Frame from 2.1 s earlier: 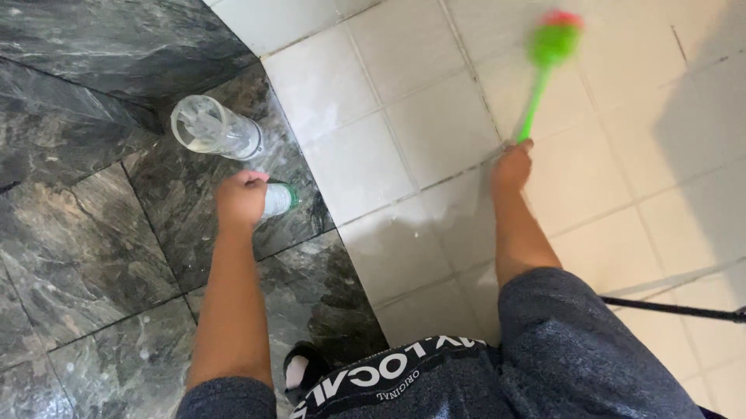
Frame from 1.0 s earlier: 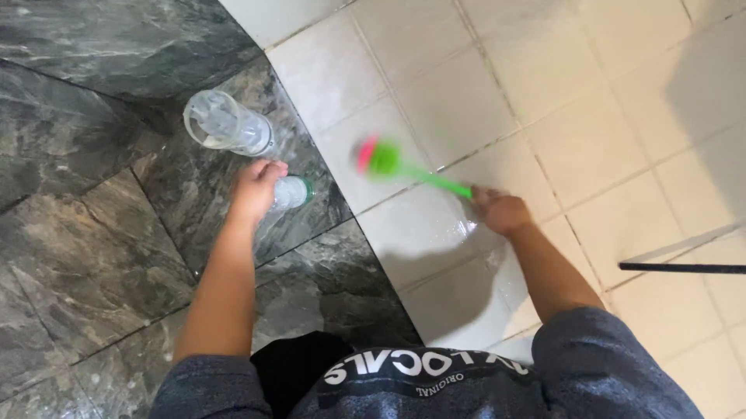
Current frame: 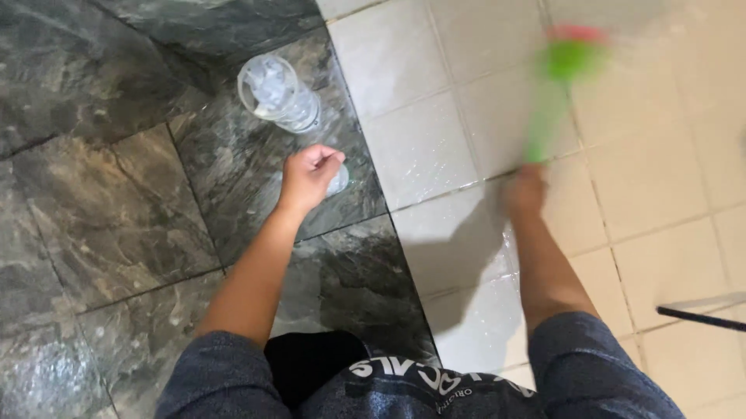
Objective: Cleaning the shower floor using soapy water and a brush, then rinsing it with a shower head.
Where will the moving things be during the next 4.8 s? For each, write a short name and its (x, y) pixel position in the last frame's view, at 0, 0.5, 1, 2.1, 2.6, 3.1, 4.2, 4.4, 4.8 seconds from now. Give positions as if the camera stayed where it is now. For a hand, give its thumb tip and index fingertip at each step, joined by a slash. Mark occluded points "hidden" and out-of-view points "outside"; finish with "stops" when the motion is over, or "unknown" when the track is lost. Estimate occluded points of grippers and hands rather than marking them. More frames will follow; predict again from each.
green brush with pink tip: (557, 84) (373, 109) (625, 132) (497, 163) (645, 132) (480, 165) (614, 97) (460, 196) (497, 182)
left hand: (340, 158)/(340, 160) (337, 152)/(339, 151) (347, 141)/(345, 140) (328, 166)/(304, 152) (343, 134)/(327, 139) (334, 134)/(330, 146) (341, 139)/(331, 147) (338, 138)/(328, 146) (339, 133)/(325, 145)
right hand: (510, 175)/(521, 177) (458, 139)/(450, 123) (565, 205)/(568, 209) (551, 216)/(550, 208) (603, 198)/(600, 206) (556, 195)/(564, 194) (565, 163)/(565, 164) (539, 210)/(540, 196) (559, 222)/(566, 209)

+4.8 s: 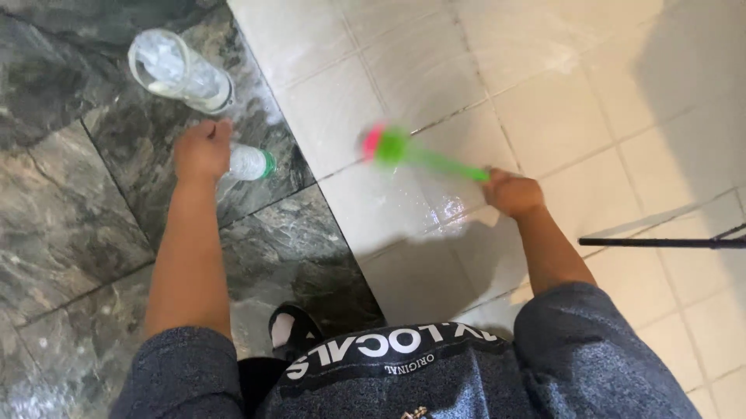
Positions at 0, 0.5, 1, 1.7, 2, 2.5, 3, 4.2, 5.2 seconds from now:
green brush with pink tip: (416, 155) (566, 85) (533, 91) (434, 23) (462, 25) (461, 55) (405, 191) (415, 179) (573, 157)
left hand: (227, 122)/(219, 136) (196, 128)/(182, 120) (190, 236)/(177, 216) (189, 260)/(173, 244) (190, 255)/(172, 239) (202, 236)/(184, 212) (219, 182)/(207, 154) (295, 145)/(280, 106) (326, 153)/(323, 131)
right hand: (479, 186)/(487, 172) (535, 171)/(544, 171) (507, 176)/(515, 170) (428, 112)/(440, 91) (464, 108)/(464, 101) (482, 146)/(488, 135) (473, 206)/(480, 192) (479, 219)/(479, 209) (528, 232)/(530, 240)

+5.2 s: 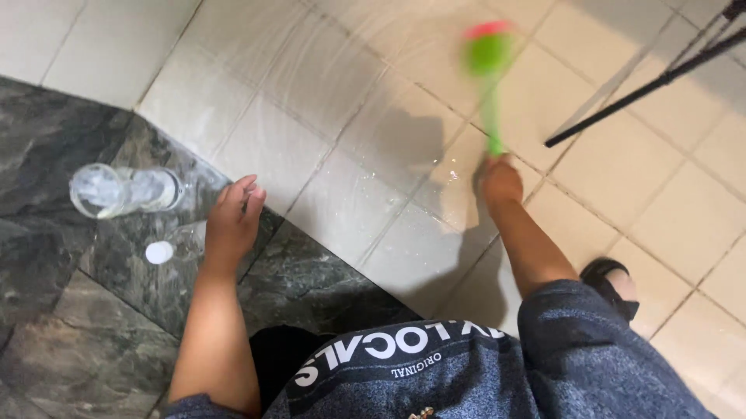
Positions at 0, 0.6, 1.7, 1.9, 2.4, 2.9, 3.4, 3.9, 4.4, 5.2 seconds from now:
green brush with pink tip: (490, 81) (423, 174) (394, 137) (475, 75) (377, 125) (406, 209) (449, 137) (469, 84) (516, 71) (407, 84)
left hand: (263, 192)/(255, 177) (270, 190)/(261, 175) (258, 204)/(248, 190) (259, 202)/(249, 188) (267, 204)/(259, 190) (268, 201)/(262, 193) (269, 200)/(263, 194) (263, 205)/(257, 199) (259, 209)/(252, 204) (253, 296)/(232, 289)
right hand: (487, 164)/(495, 169) (491, 185)/(493, 179) (465, 161)/(471, 165) (490, 149)/(497, 144) (455, 143)/(462, 149) (473, 204)/(475, 190) (494, 191)/(501, 177) (491, 150)/(499, 149) (501, 145)/(503, 151) (472, 121)/(478, 117)

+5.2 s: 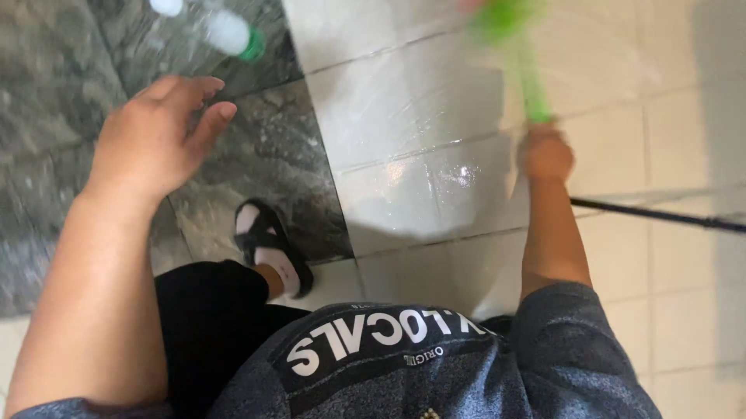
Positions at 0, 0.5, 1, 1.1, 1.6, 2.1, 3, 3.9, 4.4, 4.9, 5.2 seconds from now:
green brush with pink tip: (519, 49) (515, 3) (482, 48) (399, 169) (449, 171) (489, 166) (401, 192) (546, 220) (444, 247) (506, 216) (531, 199)
left hand: (228, 109)/(212, 84) (234, 234)/(214, 208) (218, 214)/(195, 178) (222, 196)/(201, 154) (343, 129)/(354, 101) (323, 155)/(330, 121) (257, 222)/(254, 189) (308, 189)/(315, 153) (334, 160)/(348, 119) (329, 158)/(344, 116) (330, 161)/(349, 126)
right hand: (537, 135)/(544, 137) (538, 78)/(553, 76) (494, 139)/(493, 139) (475, 168)/(487, 166) (458, 236)/(474, 231) (474, 241)/(477, 254) (469, 229)/(474, 222) (511, 285)/(519, 293) (482, 298)/(497, 298) (486, 279)/(489, 288) (498, 263)/(498, 268)

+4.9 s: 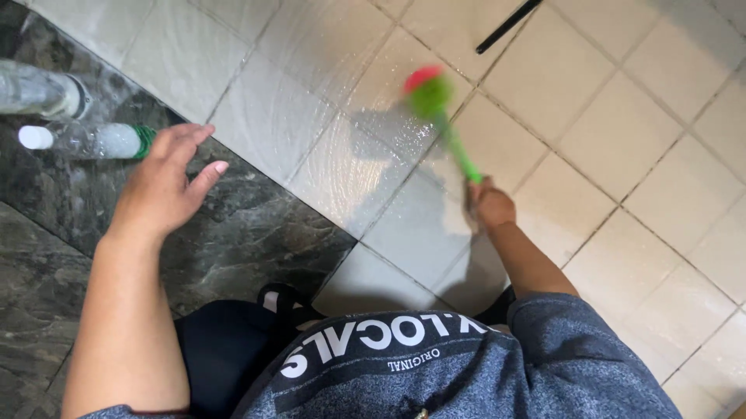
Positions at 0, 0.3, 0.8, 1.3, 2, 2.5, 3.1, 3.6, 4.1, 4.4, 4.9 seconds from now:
green brush with pink tip: (443, 122) (446, 93) (379, 143) (362, 187) (355, 181) (367, 103) (389, 214) (469, 108) (413, 210) (404, 141) (396, 136)
left hand: (224, 166)/(209, 127) (230, 170)/(221, 132) (227, 176)/(210, 125) (244, 207)/(251, 153) (259, 231)/(252, 177) (259, 226)/(243, 175) (258, 232)/(261, 190) (256, 202)/(259, 175) (247, 196)/(249, 162) (245, 203)/(247, 168) (207, 211)/(201, 173)
right hand: (471, 182)/(483, 188) (467, 161)/(474, 167) (431, 182)/(437, 182) (438, 183)/(440, 178) (424, 191)/(428, 179) (436, 137)/(437, 120) (461, 193)/(463, 179) (499, 178)/(512, 172) (486, 199)/(493, 185) (460, 182)/(469, 172) (461, 161)/(475, 152)

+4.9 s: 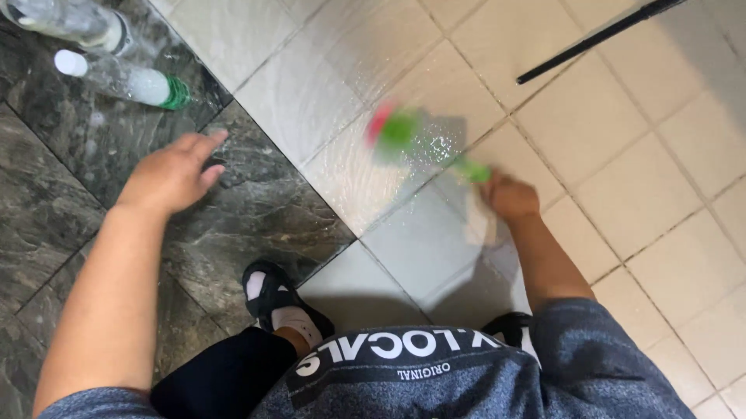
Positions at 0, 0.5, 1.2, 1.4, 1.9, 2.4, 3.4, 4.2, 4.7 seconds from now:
green brush with pink tip: (422, 144) (475, 88) (441, 185) (501, 139) (445, 201) (469, 160) (402, 179) (432, 100) (488, 74)
left hand: (220, 173)/(224, 134) (210, 166)/(211, 127) (236, 137)/(239, 93) (234, 132)/(237, 85) (242, 125)/(250, 82) (253, 119)/(261, 77) (221, 159)/(220, 122) (224, 148)/(222, 119) (232, 126)/(207, 73)
right hand: (480, 183)/(497, 178) (471, 168)/(482, 171) (494, 230)/(504, 224) (524, 206)/(536, 213) (499, 245)/(513, 234) (515, 214)/(531, 210) (469, 186)/(479, 174) (475, 156)/(476, 138) (480, 146)/(492, 138)

